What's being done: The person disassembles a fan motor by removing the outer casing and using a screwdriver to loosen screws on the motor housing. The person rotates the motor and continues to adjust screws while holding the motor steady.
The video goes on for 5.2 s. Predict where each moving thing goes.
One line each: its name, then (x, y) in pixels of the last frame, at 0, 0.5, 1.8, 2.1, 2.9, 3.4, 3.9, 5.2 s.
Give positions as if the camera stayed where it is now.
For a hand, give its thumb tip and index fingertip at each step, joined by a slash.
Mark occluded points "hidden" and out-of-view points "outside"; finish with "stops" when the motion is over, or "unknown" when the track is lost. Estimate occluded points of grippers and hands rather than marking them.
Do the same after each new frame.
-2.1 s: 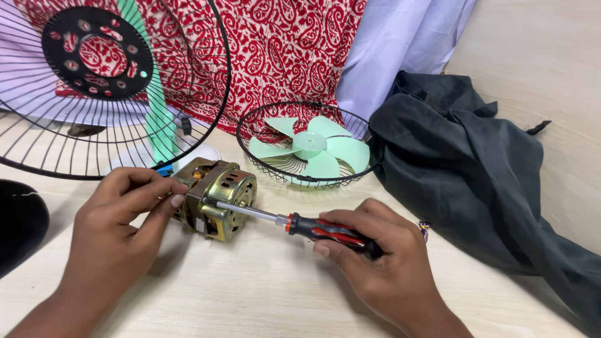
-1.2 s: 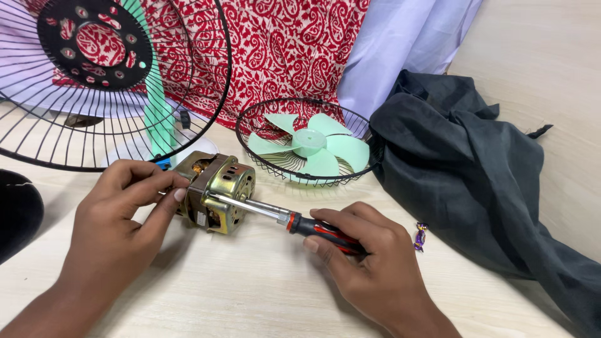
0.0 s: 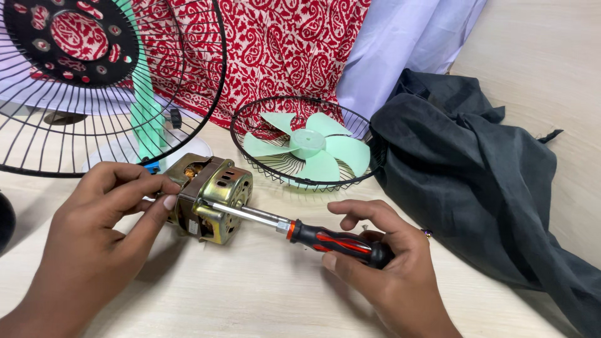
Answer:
left hand: (170, 204)/(172, 181) (170, 205)/(172, 184) (175, 204)/(175, 184) (173, 205)/(175, 185) (174, 205)/(176, 186) (172, 207)/(174, 186) (171, 201)/(176, 186) (223, 226)/(167, 186)
right hand: (327, 263)/(331, 213) (320, 264)/(327, 219) (322, 253)/(326, 233) (311, 269)/(320, 233) (313, 263)/(318, 236) (310, 273)/(311, 233) (322, 267)/(310, 237) (299, 268)/(310, 226)

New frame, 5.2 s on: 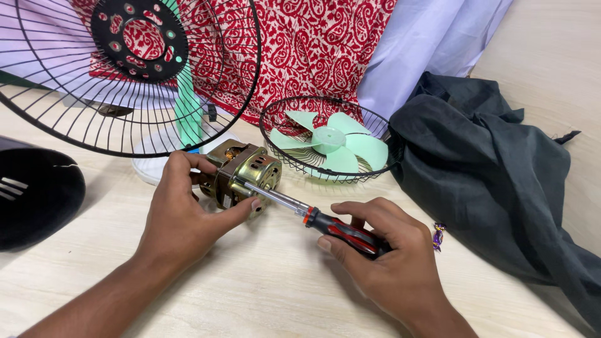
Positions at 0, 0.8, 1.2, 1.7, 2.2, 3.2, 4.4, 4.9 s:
left hand: (255, 208)/(208, 172) (254, 207)/(212, 169) (255, 206)/(213, 166) (219, 177)/(223, 168) (215, 177)/(223, 165) (212, 175)/(217, 166) (216, 176)/(220, 163) (218, 176)/(223, 163)
right hand: (322, 245)/(332, 210) (343, 246)/(342, 214) (331, 244)/(341, 206) (338, 237)/(338, 213) (336, 240)/(345, 204) (343, 245)/(340, 214) (344, 248)/(337, 213) (347, 241)/(339, 220)

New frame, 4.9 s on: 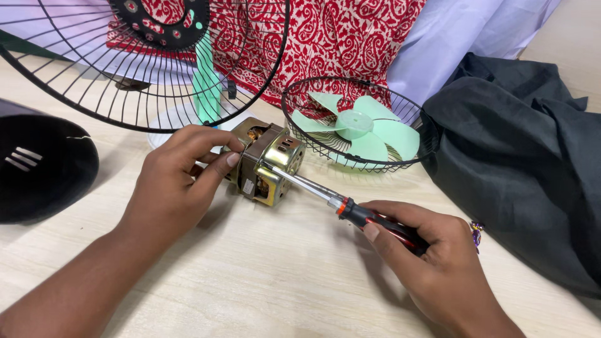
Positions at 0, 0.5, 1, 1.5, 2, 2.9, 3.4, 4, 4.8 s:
red and black screwdriver: (347, 208) (345, 205) (349, 209) (343, 201) (342, 200) (347, 192) (347, 195) (362, 184) (368, 174)
left hand: (234, 160)/(239, 146) (230, 160)/(240, 141) (238, 165)/(242, 152) (233, 160)/(238, 146) (230, 158)/(236, 147) (233, 156)/(239, 142) (232, 156)/(237, 142) (229, 153)/(231, 139) (293, 139)/(264, 115)
right hand: (371, 237)/(363, 214) (363, 244)/(358, 199) (367, 230)/(370, 209) (362, 225)/(375, 190) (369, 222)/(367, 197) (379, 209)/(382, 187) (366, 229)/(377, 188) (378, 221)/(394, 189) (376, 211)/(387, 192)

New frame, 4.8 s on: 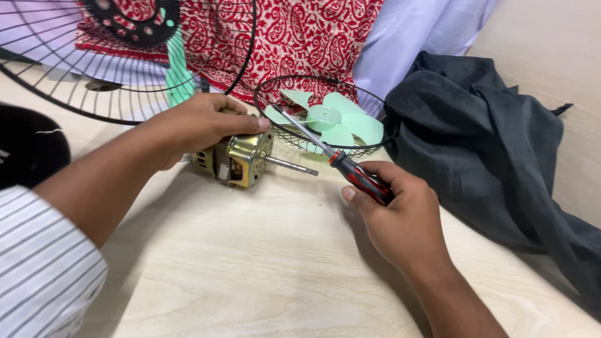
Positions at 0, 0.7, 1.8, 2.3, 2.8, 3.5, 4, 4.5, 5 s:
brass-colored fan motor: (233, 152) (228, 174) (231, 154) (230, 151) (226, 154) (226, 157) (231, 157) stops
red and black screwdriver: (338, 159) (340, 156) (321, 180) (320, 178) (314, 182) (311, 186) (313, 187) stops
left hand: (268, 127)/(243, 108) (245, 218)/(237, 130) (207, 146)/(210, 138) (205, 147)/(210, 140) (201, 148)/(207, 138) (201, 147)/(208, 142) stops
right hand: (346, 192)/(356, 175) (348, 190)/(358, 170) (332, 200)/(342, 175) (332, 199)/(341, 174) (327, 203)/(336, 175) (335, 204)/(337, 185) (330, 211)/(335, 176) (336, 203)/(338, 176) (334, 202)/(338, 177)

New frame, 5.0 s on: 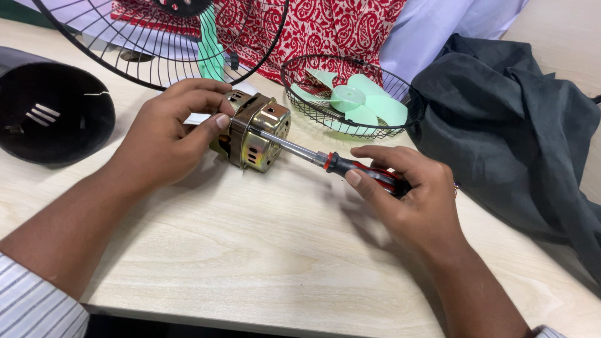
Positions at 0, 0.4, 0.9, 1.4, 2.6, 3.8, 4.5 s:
right hand: (351, 179)/(355, 156) (363, 186)/(355, 158) (349, 188)/(352, 147) (353, 187)/(349, 158) (340, 182)/(343, 161) (334, 196)/(342, 169) (350, 184)/(346, 153)

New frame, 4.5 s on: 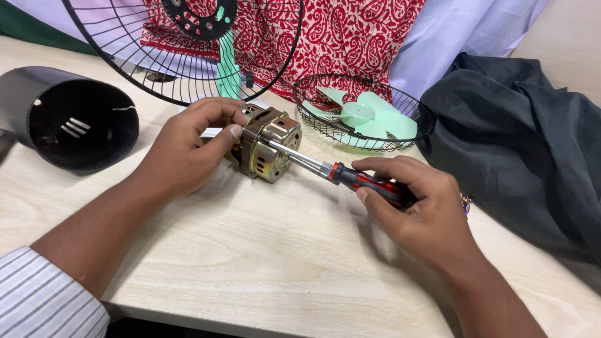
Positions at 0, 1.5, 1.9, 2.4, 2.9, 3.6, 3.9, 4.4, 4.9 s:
red and black screwdriver: (339, 174) (337, 174) (335, 177) (335, 177) (335, 179) (335, 178) (336, 177) (338, 176) (349, 164)
left hand: (238, 130)/(243, 128) (237, 129)/(241, 126) (236, 129)/(242, 123) (237, 129)/(242, 124) (237, 129)/(243, 124) (238, 129)/(243, 125) (238, 129)/(243, 123) (239, 130)/(244, 126) (231, 123)/(235, 106)
right hand: (361, 195)/(357, 165) (357, 201)/(354, 167) (351, 204)/(348, 178) (347, 208)/(345, 170) (346, 203)/(346, 179) (346, 210)/(343, 169) (347, 199)/(344, 172) (348, 208)/(348, 169) (357, 194)/(364, 161)

